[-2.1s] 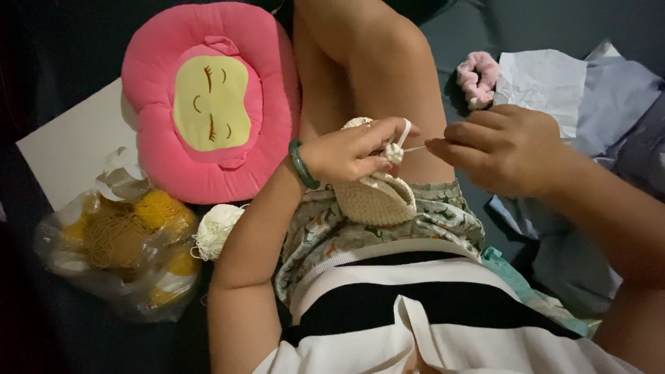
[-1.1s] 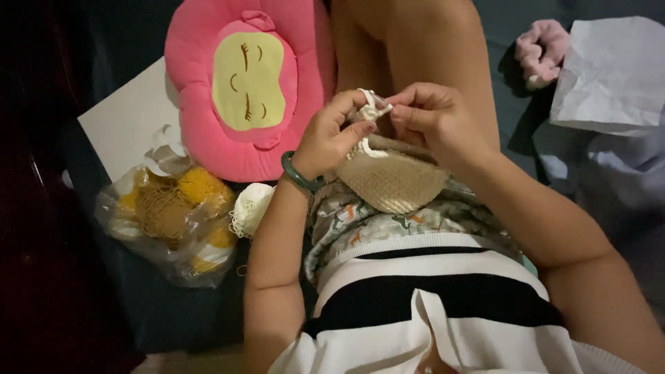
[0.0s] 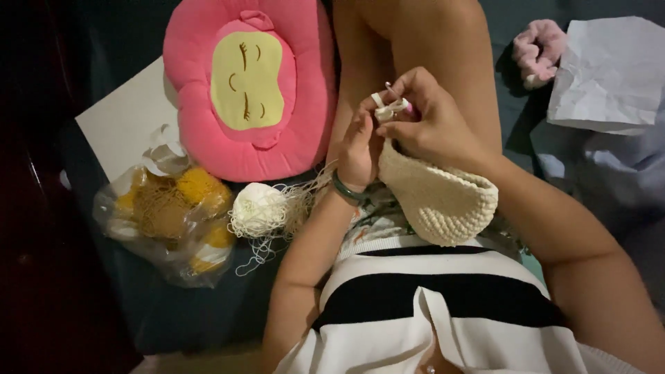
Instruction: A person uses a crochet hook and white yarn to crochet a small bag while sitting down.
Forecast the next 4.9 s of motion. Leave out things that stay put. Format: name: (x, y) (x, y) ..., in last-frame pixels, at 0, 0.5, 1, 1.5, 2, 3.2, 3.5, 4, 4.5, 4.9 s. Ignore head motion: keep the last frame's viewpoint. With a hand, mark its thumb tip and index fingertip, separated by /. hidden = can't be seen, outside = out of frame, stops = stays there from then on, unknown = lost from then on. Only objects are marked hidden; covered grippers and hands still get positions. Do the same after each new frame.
cream crocheted bag: (441, 197) (429, 194) (430, 191) (431, 187) (428, 185) (424, 193) (428, 193) (429, 190) stops
crochet hook with pink handle: (404, 105) (390, 116) (386, 117) (389, 113) (391, 110) (395, 111) (410, 107) (415, 115) (415, 95) (431, 78)
left hand: (367, 112)/(389, 94) (357, 102)/(367, 98) (329, 95)/(332, 105) (359, 123)/(362, 85) (385, 127)/(374, 99) (384, 114)/(364, 72) (390, 117)/(375, 71) (385, 124)/(383, 83) (397, 118)/(399, 103) (381, 121)/(395, 107)
right hand: (378, 125)/(392, 100) (363, 136)/(356, 120) (369, 138)/(362, 123) (378, 134)/(370, 121) (397, 120)/(385, 96) (399, 125)/(390, 98) (431, 109)/(416, 109) (442, 113)/(423, 110) (394, 96)/(417, 112) (419, 87)/(409, 91)

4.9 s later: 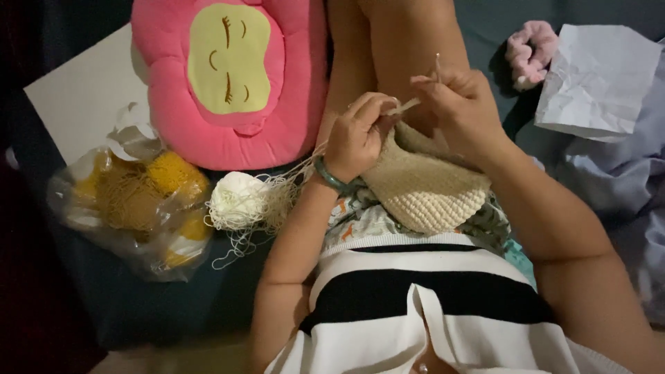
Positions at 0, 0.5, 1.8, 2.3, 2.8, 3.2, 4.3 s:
cream crocheted bag: (426, 187) (425, 180) (421, 177) (435, 205) (435, 199) (423, 185) (420, 185)
crochet hook with pink handle: (439, 75) (414, 87) (390, 91) (402, 144) (404, 126) (399, 104) (411, 105)
left hand: (381, 116)/(397, 103) (377, 108)/(381, 76) (314, 96)/(316, 94) (390, 150)/(384, 127) (379, 129)/(391, 93) (346, 112)/(365, 113) (391, 112)/(393, 70)
right hand: (425, 83)/(413, 86) (379, 111)/(377, 93) (387, 97)/(381, 75) (400, 153)/(393, 118) (411, 128)/(401, 98) (409, 112)/(399, 95) (417, 113)/(409, 97)

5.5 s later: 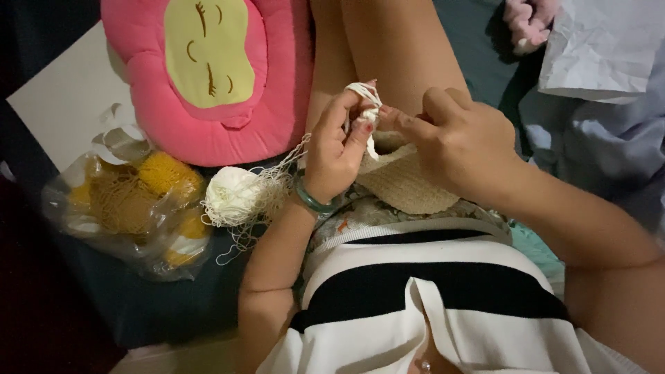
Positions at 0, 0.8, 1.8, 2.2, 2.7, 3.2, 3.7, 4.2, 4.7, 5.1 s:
cream crocheted bag: (405, 182) (407, 183) (398, 170) (400, 178) (394, 177) (386, 176) (396, 183) (395, 188) (400, 189) (406, 189)
crochet hook with pink handle: (387, 111) (388, 116) (380, 108) (377, 110) (373, 114) (368, 118) (377, 131) (385, 144) (393, 149) (401, 143)
left hand: (370, 118)/(371, 93) (372, 123)/(369, 91) (328, 163)/(337, 154) (372, 121)/(368, 93) (360, 116)/(357, 100) (333, 134)/(347, 131) (373, 124)/(356, 107) (384, 140)/(369, 118) (386, 146)/(377, 121) (386, 149)/(382, 119)
right hand: (435, 121)/(386, 118) (426, 124)/(386, 120) (418, 118)/(385, 95) (404, 128)/(377, 99) (383, 127)/(368, 108) (366, 125)/(371, 126) (376, 136)/(368, 116) (384, 152)/(374, 136) (388, 157)/(387, 144) (405, 149)/(404, 140)

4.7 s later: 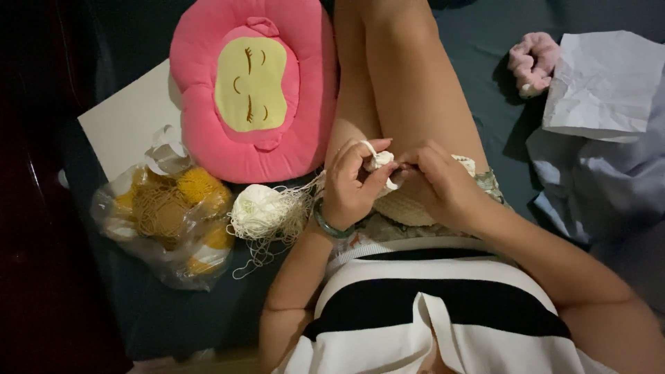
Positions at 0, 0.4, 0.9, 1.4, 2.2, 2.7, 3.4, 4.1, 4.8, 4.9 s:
cream crocheted bag: (407, 201) (411, 198) (411, 197) (412, 196) (417, 188) (415, 191) (414, 194) (414, 192) (422, 192) (423, 192)
crochet hook with pink handle: (402, 166) (409, 162) (412, 156) (399, 168) (400, 183) (414, 179) (417, 142) (419, 133) (432, 142) (434, 142)
left hand: (395, 161)/(388, 140) (395, 163)/(392, 137) (395, 153)/(393, 128) (394, 173)/(386, 137) (402, 182)/(393, 163) (384, 165)/(381, 159) (399, 146)/(409, 142) (406, 138)/(412, 128) stops
right hand: (398, 173)/(397, 162) (413, 167)/(412, 159) (415, 165)/(413, 157) (398, 180)/(391, 176) (401, 191)/(400, 180) (412, 182)/(401, 165) (438, 150)/(412, 143) (457, 149)/(414, 137) (446, 145)/(423, 133) (449, 146)/(425, 135)

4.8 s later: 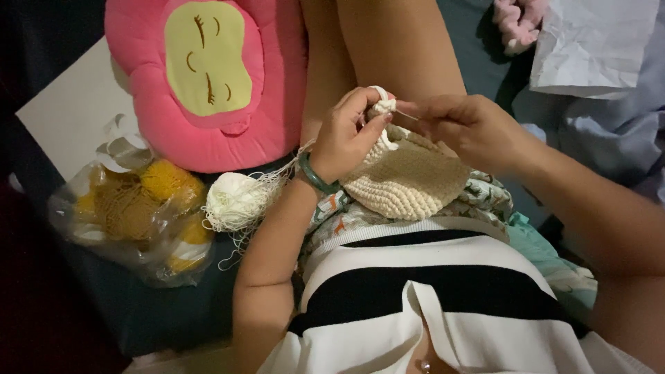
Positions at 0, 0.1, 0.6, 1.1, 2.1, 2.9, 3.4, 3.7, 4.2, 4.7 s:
cream crocheted bag: (405, 177) (406, 177) (406, 183) (417, 170) (405, 177) (411, 187) (412, 188) stops
crochet hook with pink handle: (414, 118) (415, 118) (418, 116) (424, 95) (425, 91) (438, 111) (439, 114) (440, 115) (442, 119) (445, 124)
left hand: (389, 116)/(387, 109) (390, 117)/(388, 110) (391, 121)/(394, 109) (396, 97)/(411, 67) (397, 113)/(404, 43) (406, 135)/(416, 127) (409, 137)/(414, 129) (409, 138)/(416, 130) (410, 141)/(413, 133) (415, 146)/(418, 144)
right hand: (428, 121)/(403, 109) (432, 121)/(405, 111) (415, 119)/(395, 96) (429, 100)/(416, 89) (440, 89)/(430, 87) (483, 95)/(446, 103) (477, 100)/(449, 105) (460, 115)/(445, 105) (479, 108)/(451, 112) (473, 110)/(455, 113)

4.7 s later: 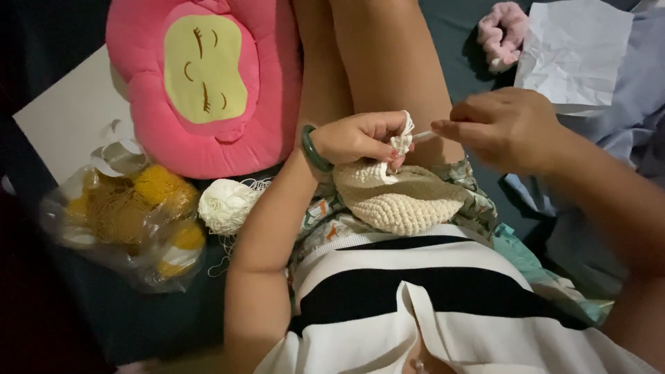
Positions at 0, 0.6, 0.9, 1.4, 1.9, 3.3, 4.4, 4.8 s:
cream crocheted bag: (400, 197) (400, 196) (400, 195) (401, 196) (402, 197) (405, 208) (395, 211) (387, 209)
crochet hook with pink handle: (429, 134) (430, 143) (431, 145) (430, 143) (420, 145) (405, 152) (394, 148) (379, 130)
left hand: (400, 154)/(403, 152) (395, 161)/(405, 163) (395, 162)/(405, 163) (395, 158)/(406, 158) (401, 161)/(411, 148) (393, 159)/(395, 133) (378, 140)/(369, 104) (371, 126)/(362, 94)
right hand: (456, 122)/(438, 124) (457, 139)/(437, 133) (467, 130)/(439, 134) (451, 145)/(436, 135) (429, 146)/(412, 130) (406, 155)/(409, 136) (392, 150)/(395, 129) (386, 144)/(385, 132)

